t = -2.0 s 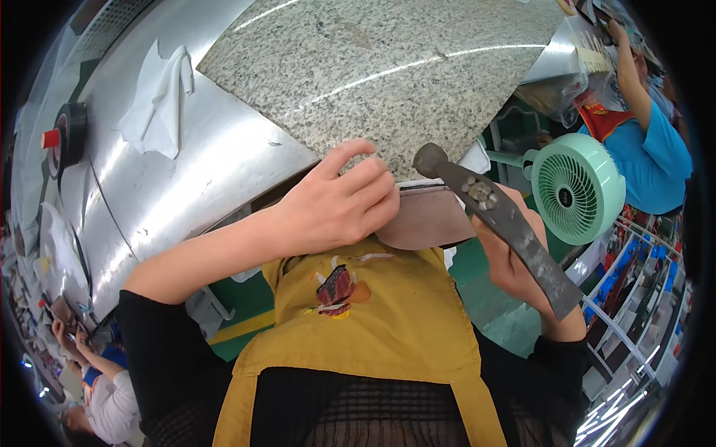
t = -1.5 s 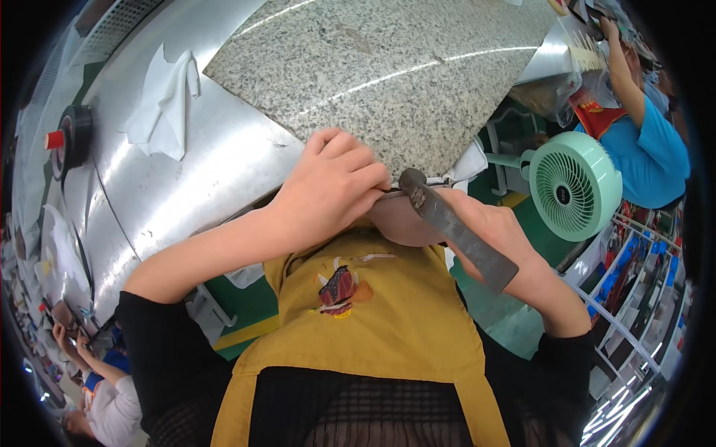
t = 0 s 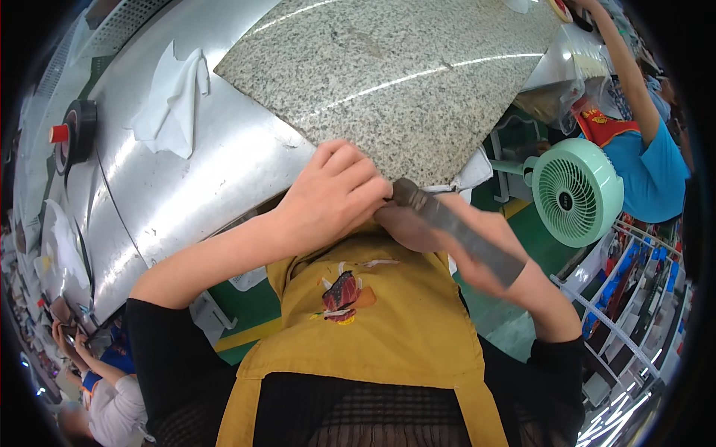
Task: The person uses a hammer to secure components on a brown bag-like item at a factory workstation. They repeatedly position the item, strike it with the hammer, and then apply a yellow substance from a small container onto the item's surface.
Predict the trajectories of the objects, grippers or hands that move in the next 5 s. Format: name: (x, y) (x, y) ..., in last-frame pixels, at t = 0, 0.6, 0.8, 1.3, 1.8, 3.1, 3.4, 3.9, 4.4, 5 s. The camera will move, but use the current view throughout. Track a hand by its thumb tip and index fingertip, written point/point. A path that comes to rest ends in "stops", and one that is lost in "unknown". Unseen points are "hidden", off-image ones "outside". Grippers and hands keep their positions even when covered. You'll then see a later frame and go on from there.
metal hammer with wooden handle: (450, 226) (477, 223) (478, 221) (452, 235) (466, 226) (499, 199) (484, 213) (473, 230) (475, 221) (449, 233)
brown bag-like piece with black straps: (409, 223) (423, 225) (423, 225) (413, 228) (416, 231) (426, 232) (412, 232) (402, 232) (398, 229) (391, 229)
left hand: (371, 203)/(379, 193) (391, 198)/(403, 191) (378, 209)/(397, 195) (380, 202)/(393, 191) (369, 206)/(388, 197) (393, 212)/(394, 204) (408, 197)/(411, 188) (378, 202)/(402, 192) (371, 200)/(392, 192) (369, 195)/(389, 191)
right hand: (438, 234)/(429, 199) (467, 230)/(462, 206) (467, 230)/(461, 200) (450, 242)/(447, 207) (457, 234)/(449, 212) (482, 224)/(477, 201) (475, 230)/(470, 206) (465, 246)/(457, 209) (461, 234)/(454, 201) (442, 246)/(439, 210)

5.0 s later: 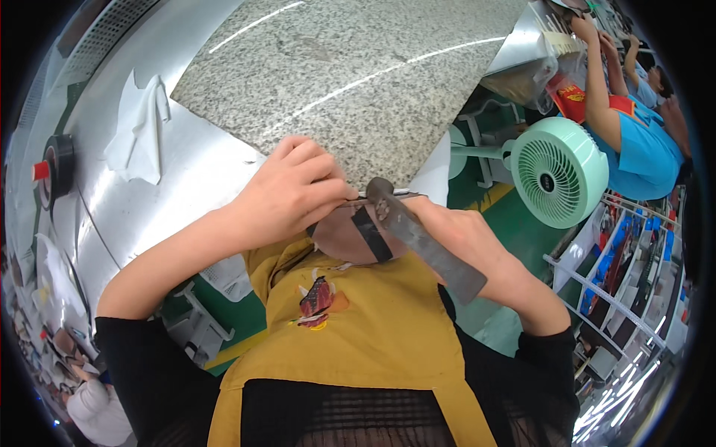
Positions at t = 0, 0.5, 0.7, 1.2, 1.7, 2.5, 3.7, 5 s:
metal hammer with wooden handle: (417, 232) (433, 216) (402, 237) (411, 228) (442, 187) (431, 167) (441, 213) (439, 206)
brown bag-like piece with black straps: (358, 232) (361, 233) (352, 235) (359, 233) (375, 230) (378, 231) (382, 225) (376, 227)
left hand: (333, 201)/(352, 194) (328, 205)/(348, 197) (328, 206)/(347, 195) (322, 205)/(340, 196) (339, 214)/(344, 203) (376, 193)/(375, 185) (354, 206)/(372, 187) (339, 206)/(356, 191)
right hand: (412, 246)/(405, 210) (412, 241)/(403, 207) (406, 240)/(398, 208) (404, 244)/(390, 204) (412, 216)/(402, 191) (425, 177)/(434, 153) (437, 221)/(429, 195) (431, 230)/(416, 191)

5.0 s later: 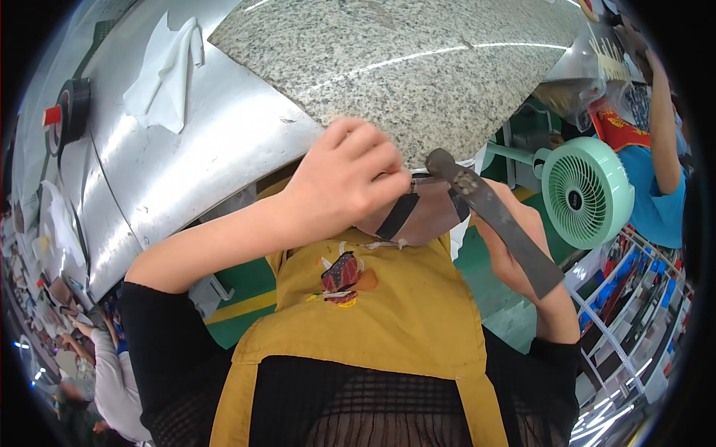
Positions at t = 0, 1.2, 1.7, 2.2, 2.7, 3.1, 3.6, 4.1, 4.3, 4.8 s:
metal hammer with wooden handle: (483, 203) (453, 224) (508, 189) (493, 218) (466, 231) (470, 230) (468, 216) (510, 190) (490, 177) (488, 75)
brown bag-like piece with black straps: (414, 212) (411, 216) (419, 216) (405, 226) (399, 227) (401, 231) (397, 225) (400, 231) (396, 224) (392, 230)
left hand: (377, 183)/(399, 171) (374, 190)/(390, 180) (392, 188)/(403, 181) (395, 192)/(415, 184) (393, 189)/(406, 181) (388, 200)/(407, 186) (381, 191)/(394, 183) (401, 208)/(398, 201) (407, 191)/(401, 185) (407, 215)/(408, 205)
right hand: (470, 226)/(463, 183) (450, 223)/(437, 193) (482, 214)/(473, 185) (480, 230)/(475, 196) (458, 240)/(458, 199) (468, 235)/(459, 198) (459, 238)/(453, 195) (486, 215)/(472, 193) (476, 199)/(474, 198) (487, 141)/(485, 106)

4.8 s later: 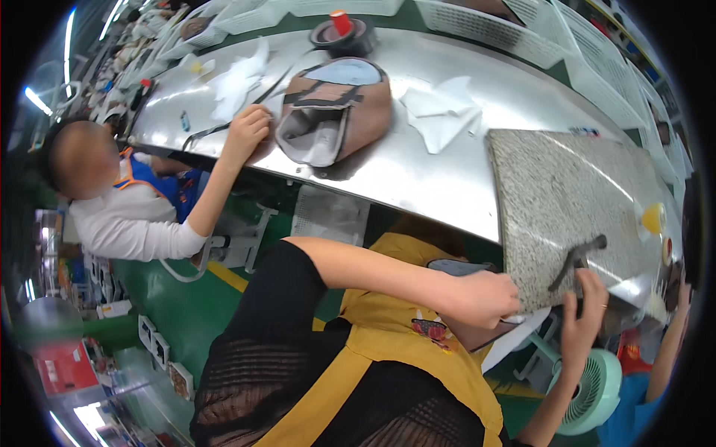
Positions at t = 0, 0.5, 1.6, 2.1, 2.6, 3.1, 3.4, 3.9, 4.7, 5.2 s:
brown bag-like piece with black straps: (475, 318) (479, 338) (483, 325) (476, 330) (479, 325) (485, 325) (483, 310) (498, 302) (504, 297) (511, 301)
left hand: (492, 314)/(496, 309) (449, 268)/(457, 261) (423, 296)/(426, 289) (487, 299)/(502, 287) (508, 307)/(503, 304) (503, 306)/(491, 303) (508, 303)/(501, 292) (517, 294)/(514, 282) (527, 287)/(526, 279) (529, 291)/(527, 284)
right hand: (562, 296)/(572, 276) (516, 345)/(513, 339) (530, 327)/(524, 326) (512, 327)/(510, 321) (518, 318)/(514, 313) (524, 315)/(519, 311) (527, 306)/(524, 303) (529, 298)/(528, 292) (543, 294)/(546, 288) (542, 296)/(545, 291)

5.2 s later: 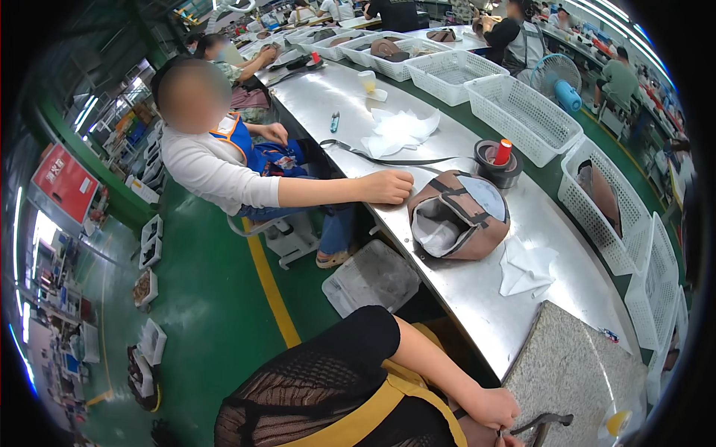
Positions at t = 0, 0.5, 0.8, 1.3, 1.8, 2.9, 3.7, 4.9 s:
metal hammer with wooden handle: (541, 429) (542, 425) (550, 417) hidden hidden hidden hidden hidden
left hand: (493, 431)/(495, 425) (491, 431)/(493, 430) (492, 434)/(496, 431) (485, 443)/(487, 442) (483, 444)/(486, 445) (482, 446)/(486, 446) stops
right hand: (501, 438)/(505, 437) (536, 427)/(554, 424) (545, 419)/(557, 419) (550, 417)/(563, 417) stops

